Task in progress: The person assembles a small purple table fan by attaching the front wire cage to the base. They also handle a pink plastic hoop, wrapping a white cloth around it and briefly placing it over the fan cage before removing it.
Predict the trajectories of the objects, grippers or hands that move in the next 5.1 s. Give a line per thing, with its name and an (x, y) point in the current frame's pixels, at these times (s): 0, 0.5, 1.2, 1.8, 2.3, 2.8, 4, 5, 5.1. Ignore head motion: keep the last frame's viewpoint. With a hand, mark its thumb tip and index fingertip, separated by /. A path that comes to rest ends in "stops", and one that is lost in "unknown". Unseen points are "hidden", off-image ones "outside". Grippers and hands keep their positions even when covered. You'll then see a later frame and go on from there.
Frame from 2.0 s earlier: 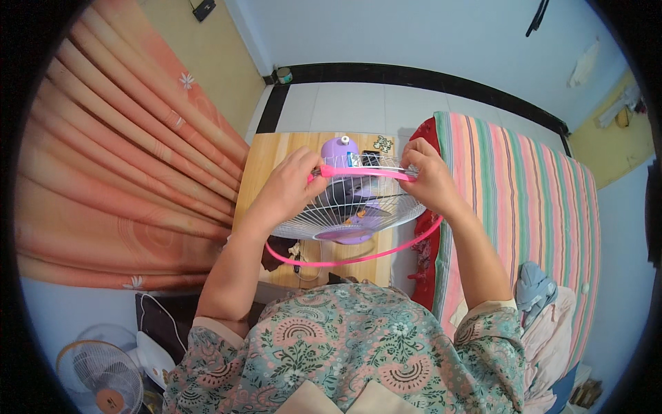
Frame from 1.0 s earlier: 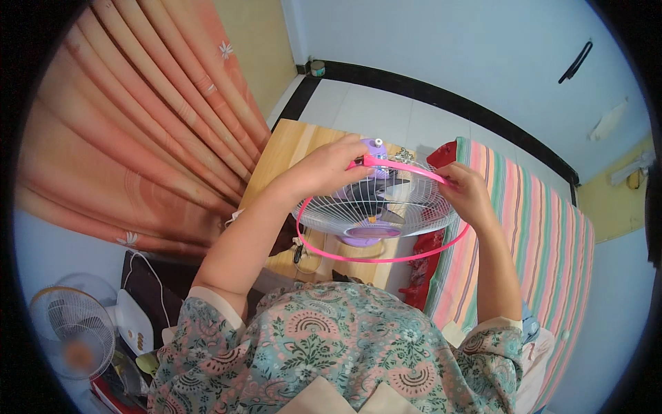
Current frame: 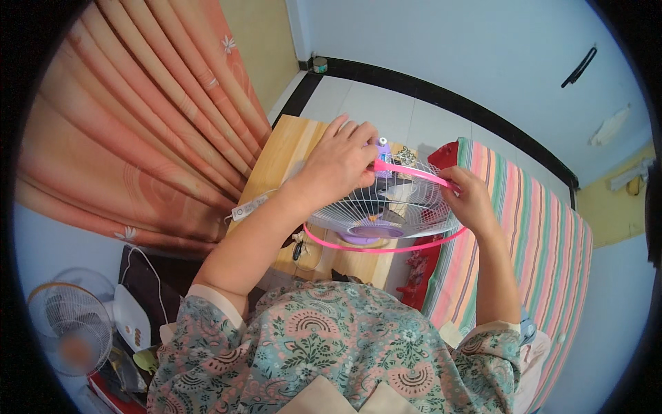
pink plastic hoop: (384, 208) (381, 211) (385, 221) (374, 215) (382, 204) (380, 205) (411, 208) (425, 215) (426, 215)
front wire fan cage with purple center: (378, 206) (373, 204) (384, 213) (346, 207) (347, 200) (346, 204) (372, 206) stops
left hand: (366, 172)/(370, 156) (369, 177)/(370, 164) (360, 169)/(363, 159) (343, 156)/(348, 151) (353, 153)/(353, 150) (351, 150)/(351, 150) (387, 170)/(408, 158) (413, 179)/(424, 171) (416, 177)/(427, 167)
right hand: (444, 187)/(443, 178) (444, 186)/(445, 175) (456, 221)/(469, 209) (367, 237)/(367, 232) (375, 223)/(370, 216) (377, 227)/(370, 216) (390, 228)/(380, 213) (392, 227)/(386, 214) (393, 225)/(387, 212)

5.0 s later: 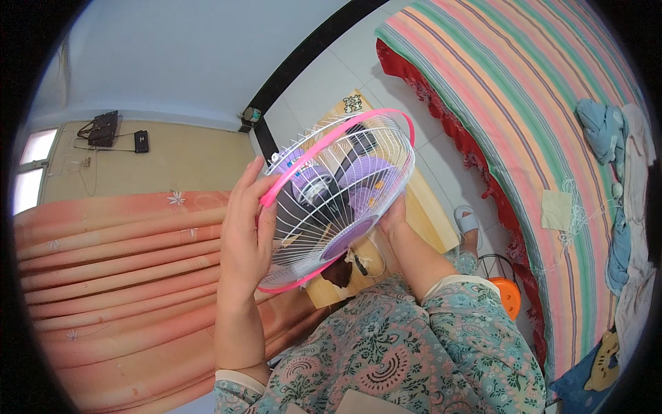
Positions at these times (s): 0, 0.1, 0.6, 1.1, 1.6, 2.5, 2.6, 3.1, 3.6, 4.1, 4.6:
pink plastic hoop: (330, 199) (328, 198) (329, 195) (328, 189) (328, 189) (327, 191) (327, 191) (320, 195) (308, 197) (304, 202) (306, 207)
left hand: (267, 199)/(271, 175) (265, 198)/(267, 172) (265, 183)/(266, 160) (270, 182)/(272, 163) (268, 186)/(275, 157) (268, 186)/(276, 163) (264, 188)/(273, 165) (258, 190)/(267, 169) (267, 200)/(262, 166) (261, 224)/(242, 177) (270, 271)/(233, 250)

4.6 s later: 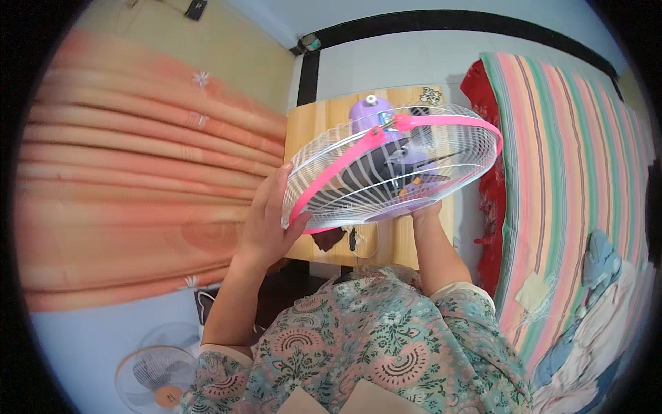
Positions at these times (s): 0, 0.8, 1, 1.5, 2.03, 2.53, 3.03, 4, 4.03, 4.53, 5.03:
pink plastic hoop: (394, 172) (392, 177) (380, 164) (383, 165) (380, 161) (369, 148) (375, 155) (377, 169) (376, 166) (356, 157) (384, 151)
front wire fan cage with purple center: (392, 179) (409, 179) (418, 174) (424, 191) (425, 189) (426, 188) (432, 205) (436, 222) (437, 222) (429, 228) (409, 214)
left hand: (306, 212)/(286, 169) (307, 218)/(296, 198) (301, 213)/(298, 199) (302, 212)/(304, 204) (301, 209)/(300, 200) (301, 211)/(294, 198) (292, 201)/(293, 197) (285, 213)/(293, 208) (286, 214)/(294, 210) (283, 217)/(296, 231) (278, 213)/(291, 224)
right hand: (440, 180)/(424, 169) (444, 176)/(425, 168) (441, 174)/(421, 168) (439, 174)/(422, 170) (440, 168)/(417, 161) (435, 175)/(415, 173) (440, 175)/(423, 172) (442, 189)/(432, 181) (442, 189)/(433, 181) (443, 194)/(439, 185) (494, 183)/(496, 169)

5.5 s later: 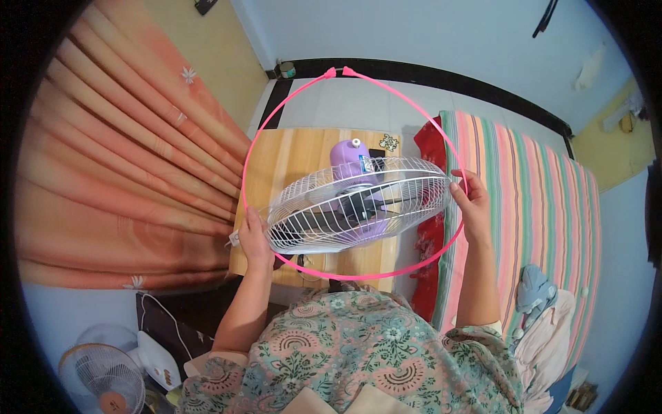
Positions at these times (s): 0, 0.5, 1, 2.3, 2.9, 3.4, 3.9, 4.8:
pink plastic hoop: (354, 174) (346, 160) (336, 183) (335, 191) (344, 185) (346, 183) (346, 185) (350, 228)
front wire fan cage with purple center: (358, 215) (359, 215) (355, 215) (341, 218) (345, 217) (349, 219) (349, 218) (356, 221)
left hand: (247, 209)/(260, 216) (252, 205)/(262, 217) (246, 203)/(259, 205) (279, 210)/(276, 202) (306, 201)/(307, 190) (310, 205)/(307, 202) (309, 202)/(306, 200) (303, 200)/(302, 200)
right hand: (452, 183)/(454, 172) (417, 142)/(422, 121) (410, 162)/(403, 142) (396, 180)/(395, 173) (399, 181)/(396, 173) (396, 185)/(399, 177) (394, 184)/(394, 176) (425, 192)/(425, 169)

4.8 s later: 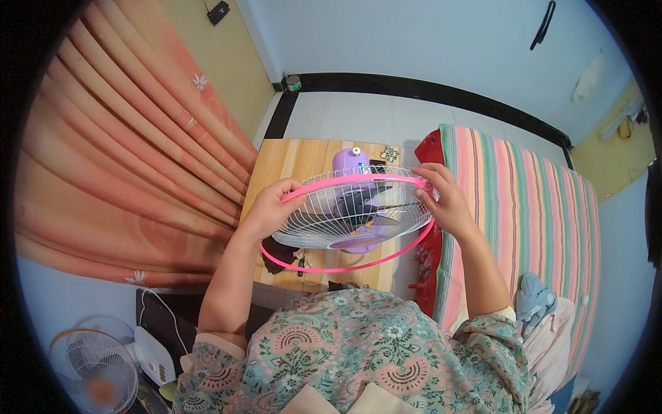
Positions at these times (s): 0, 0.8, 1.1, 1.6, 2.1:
left hand: (305, 197)/(305, 197) (301, 199)/(301, 197) (301, 196)/(299, 197) (301, 197)/(301, 189) (278, 219)/(261, 204)
right hand: (418, 191)/(417, 169) (417, 188)/(420, 169) (396, 190)/(398, 165) (398, 184)/(395, 162) (402, 181)/(395, 171)

